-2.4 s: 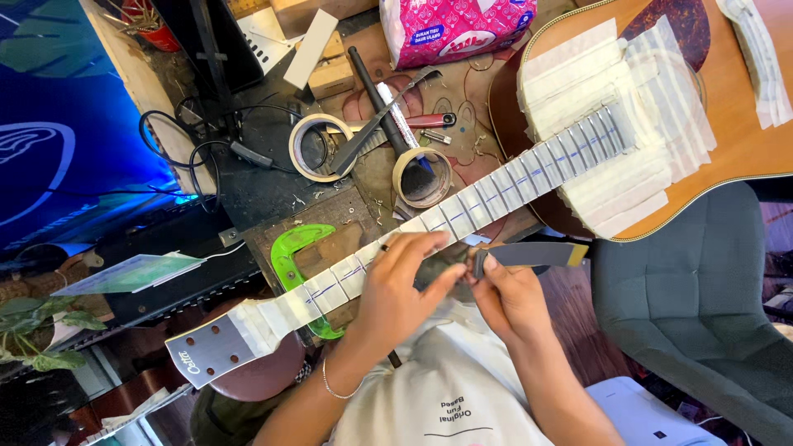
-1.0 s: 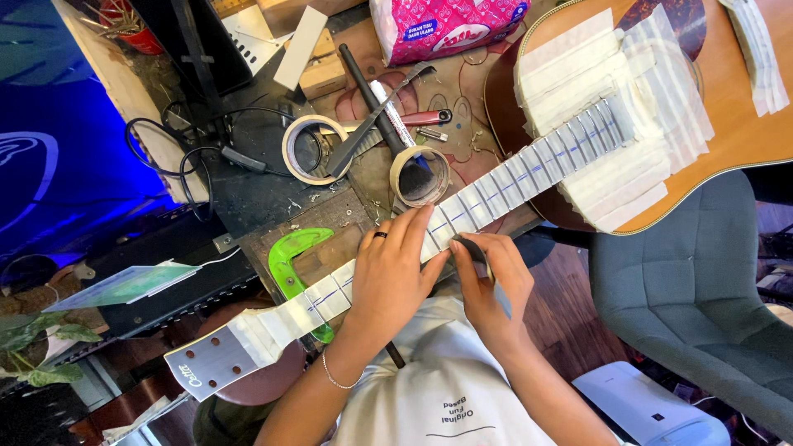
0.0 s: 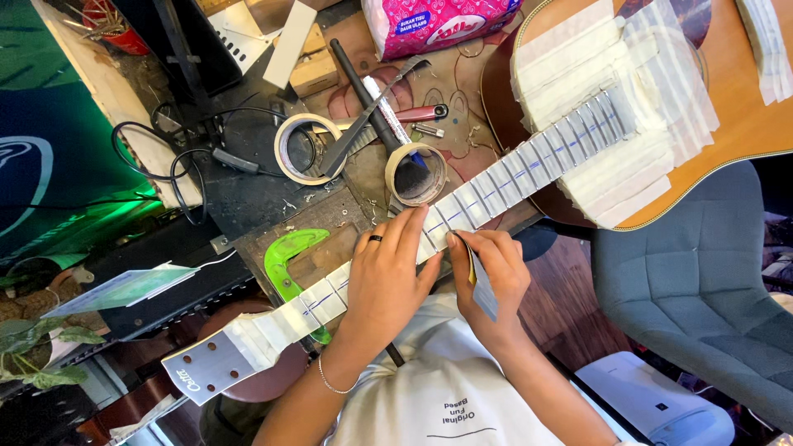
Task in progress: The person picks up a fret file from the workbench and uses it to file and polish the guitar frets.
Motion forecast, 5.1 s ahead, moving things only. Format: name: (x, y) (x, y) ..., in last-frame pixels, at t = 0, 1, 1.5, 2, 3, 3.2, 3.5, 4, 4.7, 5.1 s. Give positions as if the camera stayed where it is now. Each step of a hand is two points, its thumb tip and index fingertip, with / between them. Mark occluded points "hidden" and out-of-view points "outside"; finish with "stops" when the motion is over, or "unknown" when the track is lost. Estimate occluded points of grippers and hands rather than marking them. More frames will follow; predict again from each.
folded grey and yellow sandpaper strip: (478, 278) (467, 262) (487, 278) (493, 275) (464, 256) (481, 273) (455, 233) (449, 224) (467, 253) (437, 205)
right hand: (451, 238)/(454, 236) (445, 231)/(448, 234) (452, 242)/(455, 249) (453, 245)/(455, 253) (443, 230)/(451, 235) (450, 244)/(455, 249) (430, 215)/(440, 221) (432, 205)/(437, 213) (443, 227)/(449, 240) (428, 203)/(439, 207)

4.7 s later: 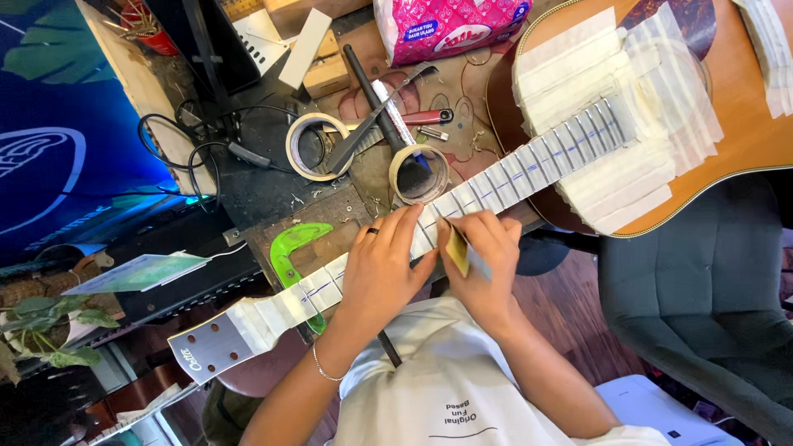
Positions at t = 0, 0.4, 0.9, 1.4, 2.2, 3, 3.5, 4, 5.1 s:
folded grey and yellow sandpaper strip: (462, 249) (437, 203) (447, 215) (472, 260) (444, 193) (461, 282) (439, 276) (439, 277) (420, 227)
right hand: (440, 223)/(445, 235) (428, 200)/(438, 204) (430, 204)/(440, 212) (445, 230)/(449, 241) (429, 193)/(438, 203) (462, 236)/(466, 237) (453, 236)/(456, 241) (461, 238)/(455, 239) (451, 221)/(440, 207)

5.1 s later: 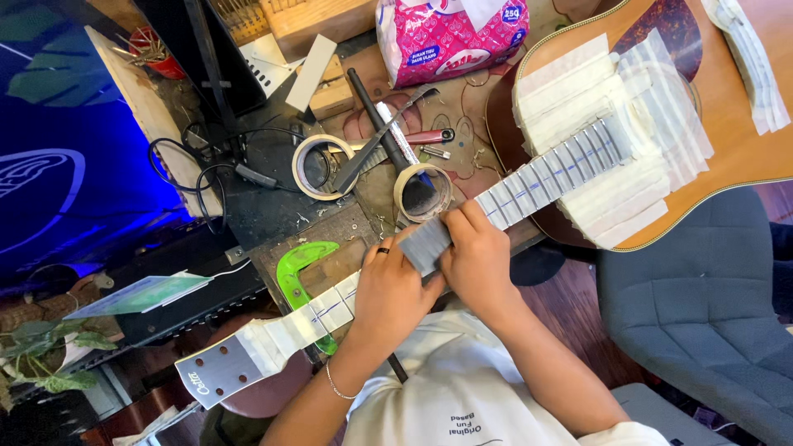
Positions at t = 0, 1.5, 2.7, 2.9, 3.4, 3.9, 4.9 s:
folded grey and yellow sandpaper strip: (426, 244) (445, 298) (445, 295) (421, 236) (418, 252) (443, 285) (448, 298)
left hand: (441, 268)/(424, 239) (444, 263)/(426, 223) (442, 266)/(427, 223) (437, 272)/(419, 262) (441, 266)/(428, 225) stops
right hand: (457, 237)/(446, 224) (471, 262)/(458, 259) (468, 259)/(458, 255) (454, 236)/(444, 223) (453, 234)/(443, 221) (472, 253)/(456, 247) (462, 257)/(460, 258)

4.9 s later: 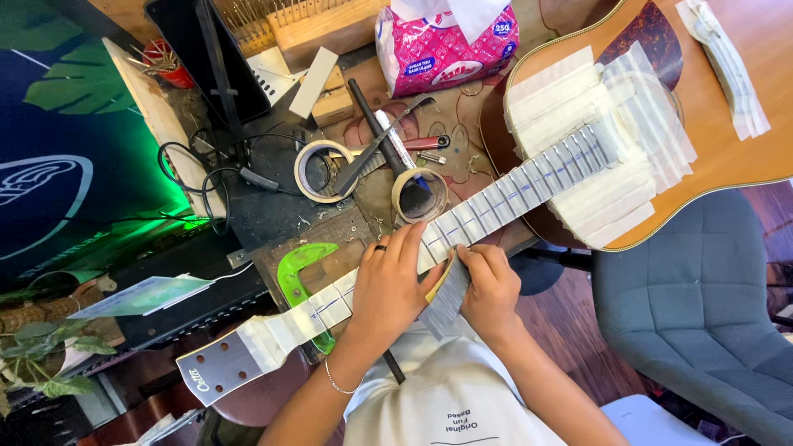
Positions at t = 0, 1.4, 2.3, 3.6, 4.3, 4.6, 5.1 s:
folded grey and yellow sandpaper strip: (446, 295) (431, 254) (451, 294) (500, 273) (516, 288) (507, 302) (483, 317)
left hand: (439, 263)/(422, 221) (433, 269)/(422, 224) (433, 266)/(421, 221) (446, 287)/(428, 269) (463, 302)/(441, 289) (478, 306)/(458, 291) (468, 319)/(453, 307)
right hand: (459, 256)/(457, 256) (446, 229)/(440, 227) (451, 257)/(453, 255) (455, 309)/(441, 282) (467, 315)/(456, 298) (488, 334)/(473, 316) (474, 330)/(457, 315)

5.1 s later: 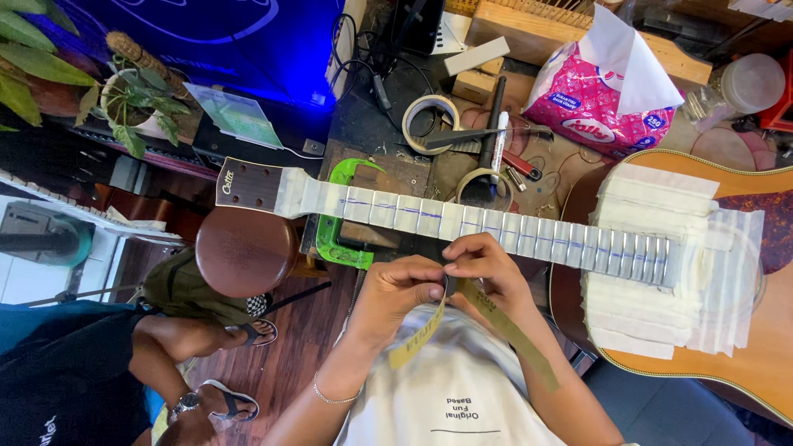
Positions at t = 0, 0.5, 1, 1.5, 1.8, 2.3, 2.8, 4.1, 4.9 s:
folded grey and yellow sandpaper strip: (461, 295) (455, 273) (532, 266) (537, 271) (536, 270) (528, 266) (513, 265) (471, 280) (432, 257)
left hand: (446, 292)/(443, 277) (437, 260)/(446, 254) (459, 256)/(466, 232) (474, 259)/(479, 237) (477, 258)/(480, 236) (466, 249)/(469, 236) (452, 249)/(458, 233) (451, 235)/(465, 194) (450, 229)/(457, 197)
right hand: (448, 294)/(446, 268) (454, 298)/(447, 283) (475, 253)/(476, 263) (481, 243)/(475, 256) (483, 240)/(475, 254) (476, 239)/(469, 250) (465, 239)/(457, 244) (461, 241)/(466, 240) (455, 239)/(463, 236)

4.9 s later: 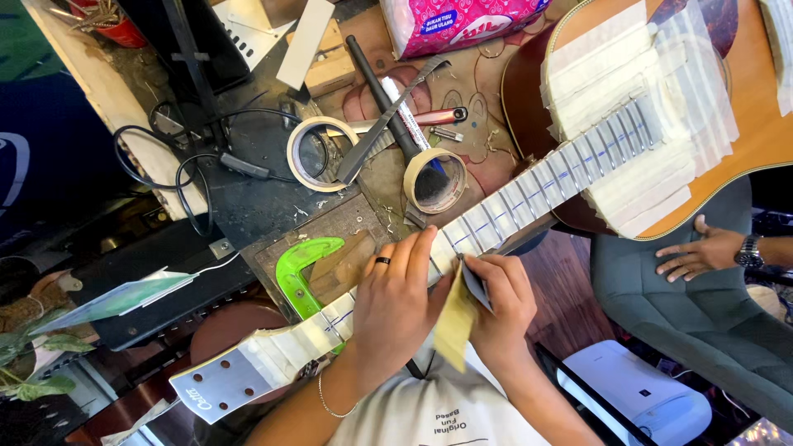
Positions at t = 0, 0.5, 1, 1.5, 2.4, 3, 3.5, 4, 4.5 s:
folded grey and yellow sandpaper strip: (461, 307) (478, 322) (450, 311) (450, 299) (409, 247) (412, 256) (418, 260) (441, 284) (470, 306)
left hand: (455, 269)/(432, 229) (455, 268)/(432, 227) (446, 273)/(431, 229) (448, 275)/(431, 229) (434, 270)/(417, 234) (439, 273)/(425, 238) (444, 276)/(429, 231) stops
right hand: (465, 270)/(469, 260) (472, 270)/(473, 265) (479, 275)/(465, 265) (464, 265)/(461, 262) (445, 234)/(448, 224) (452, 242)/(451, 233) (461, 249)/(451, 231) (464, 258)/(462, 249) (464, 270)/(468, 263)

